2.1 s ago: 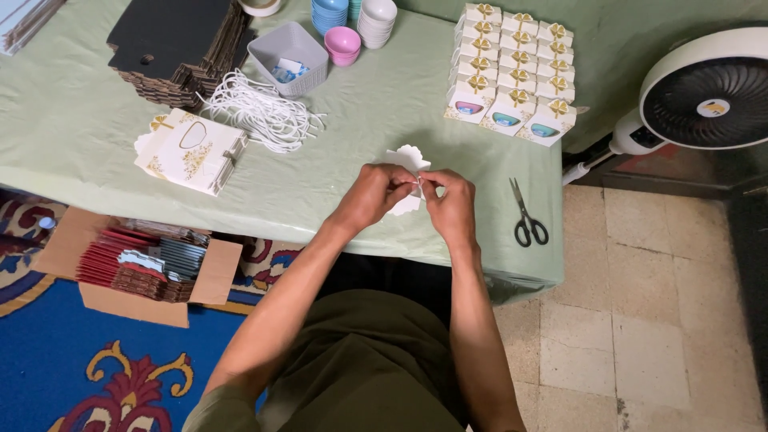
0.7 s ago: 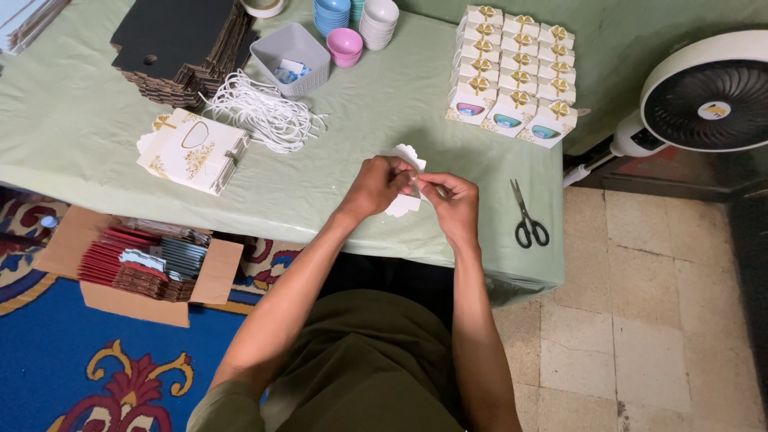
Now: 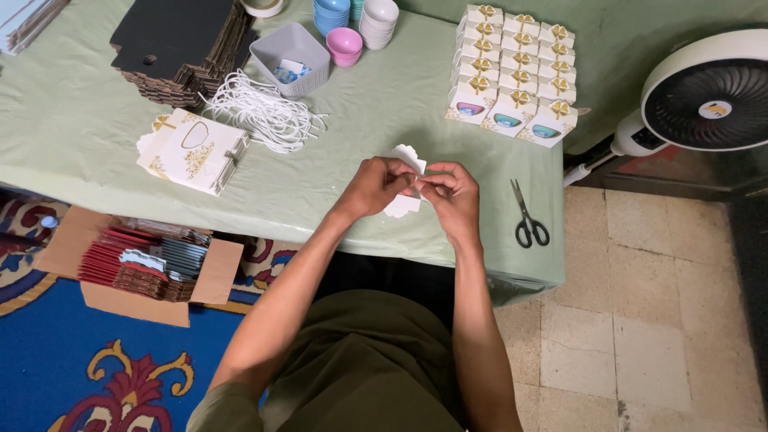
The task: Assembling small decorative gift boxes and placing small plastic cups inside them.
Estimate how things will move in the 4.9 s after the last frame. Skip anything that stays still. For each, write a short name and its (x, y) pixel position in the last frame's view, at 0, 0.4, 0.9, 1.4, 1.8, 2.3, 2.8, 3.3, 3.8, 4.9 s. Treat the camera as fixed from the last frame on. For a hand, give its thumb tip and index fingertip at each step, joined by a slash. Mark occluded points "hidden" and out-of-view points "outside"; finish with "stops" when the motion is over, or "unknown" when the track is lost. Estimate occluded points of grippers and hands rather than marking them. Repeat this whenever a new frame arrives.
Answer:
left hand: (407, 181)/(418, 178) (410, 183)/(420, 176) (405, 182)/(419, 175) (407, 178)/(421, 172) (410, 177)/(417, 172) (411, 174)/(419, 168) (407, 174)/(411, 161) (403, 172)/(402, 160) (404, 173)/(404, 161) (413, 182)/(411, 160)

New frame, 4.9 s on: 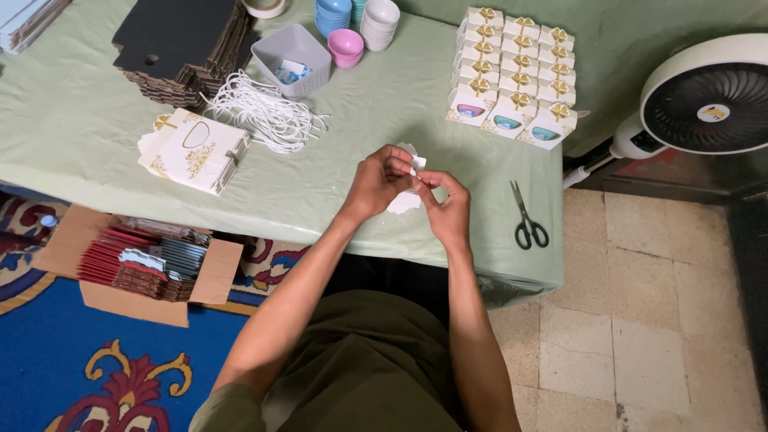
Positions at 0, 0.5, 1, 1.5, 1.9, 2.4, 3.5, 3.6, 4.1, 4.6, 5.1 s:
left hand: (413, 184)/(412, 161) (415, 173)/(415, 162) (419, 183)/(418, 167) (415, 176)/(417, 170) (417, 175)/(417, 167) (417, 175)/(417, 169) (411, 165)/(415, 167) (411, 163)/(414, 169) (412, 171)/(418, 170) (411, 177)/(419, 171) (414, 181)/(421, 173)
right hand: (413, 184)/(417, 172) (414, 187)/(416, 177) (415, 184)/(415, 176) (415, 185)/(416, 179) (416, 185)/(417, 177) (415, 183)/(416, 177) (417, 184)/(418, 177) (417, 186)/(418, 179) (445, 187)/(445, 183) (425, 187)/(433, 178) (425, 186)/(436, 173)

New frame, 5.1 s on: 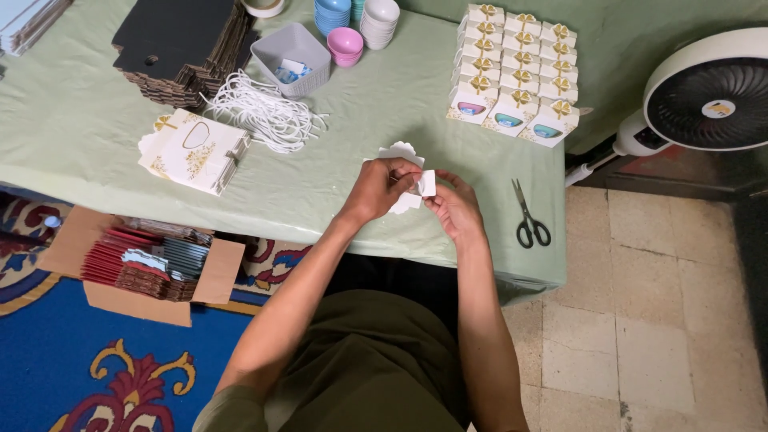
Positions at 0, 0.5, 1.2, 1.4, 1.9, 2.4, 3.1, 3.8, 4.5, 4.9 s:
left hand: (415, 179)/(422, 171) (416, 182)/(423, 174) (420, 191)/(424, 172) (416, 178)/(421, 168) (383, 171)/(376, 163) (384, 182)/(383, 174) (346, 88)/(342, 80) (356, 68)/(331, 38) stops
right hand: (426, 184)/(437, 171) (443, 180)/(457, 176) (438, 184)/(452, 177) (447, 179)/(456, 179) (421, 183)/(432, 176) (428, 181)/(434, 175) (393, 95)/(394, 95) (367, 51)/(370, 62) stops

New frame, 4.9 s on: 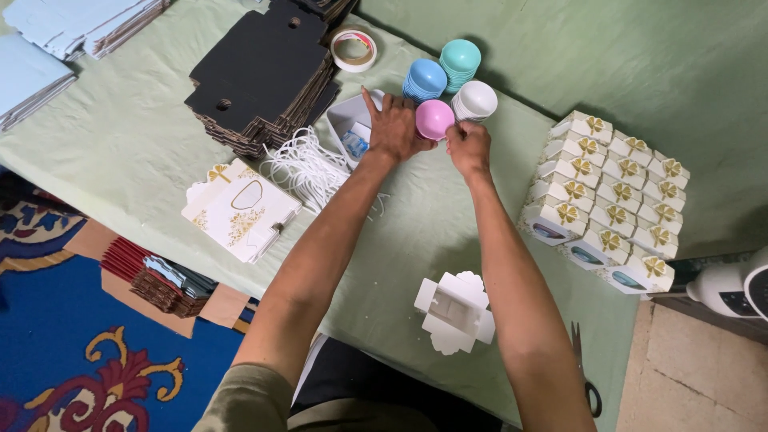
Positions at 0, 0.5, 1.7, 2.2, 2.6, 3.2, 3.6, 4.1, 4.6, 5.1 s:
small pink plastic cup: (434, 119) (455, 133) (479, 313) (468, 317) (460, 313) (457, 304) (461, 307) (457, 317) (449, 335) (451, 313)
left hand: (433, 143)/(411, 109) (457, 172)/(447, 110) (491, 308)/(454, 293) (473, 312)/(470, 287) (460, 298)/(455, 302) (450, 292)/(446, 297) (449, 289)/(449, 291) (420, 318)/(446, 309) (440, 313)/(445, 309) (440, 291)/(442, 280)
right hand: (452, 129)/(445, 136) (471, 142)/(470, 155) (505, 310)/(504, 297) (495, 305)/(487, 302) (480, 306)/(474, 301) (470, 312)/(466, 301) (477, 316)/(476, 301) (470, 354)/(473, 327) (479, 329)/(481, 321) (476, 306)/(484, 297)

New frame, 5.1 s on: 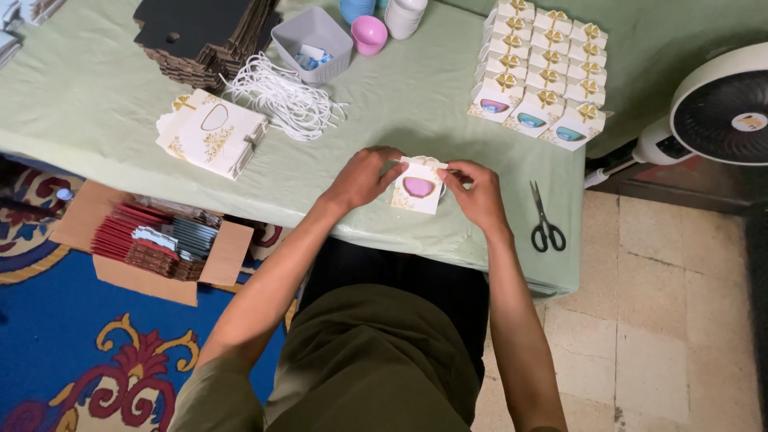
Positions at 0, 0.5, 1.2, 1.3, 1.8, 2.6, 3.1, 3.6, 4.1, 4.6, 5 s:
small blue and white tag: hidden hidden hidden hidden hidden hidden (311, 58) (314, 50) (396, 103) (438, 134) (437, 147)
left hand: (403, 165)/(404, 159) (403, 167)/(407, 155) (306, 79)/(318, 81) (295, 72)/(306, 71) (303, 54)/(303, 47) (298, 53)/(301, 51) (307, 65)/(300, 50) (311, 33)/(316, 28) (390, 89)/(395, 81) (428, 125)/(427, 118) (416, 170)/(420, 154)
right hand: (438, 174)/(444, 167) (437, 177)/(445, 163) (387, 90)/(386, 90) (362, 79)/(360, 78) (324, 60)/(317, 59) (308, 70)/(312, 64) (304, 64)/(307, 58) (309, 50)/(313, 33) (405, 94)/(406, 89) (449, 133)/(451, 124) (446, 152)/(446, 143)

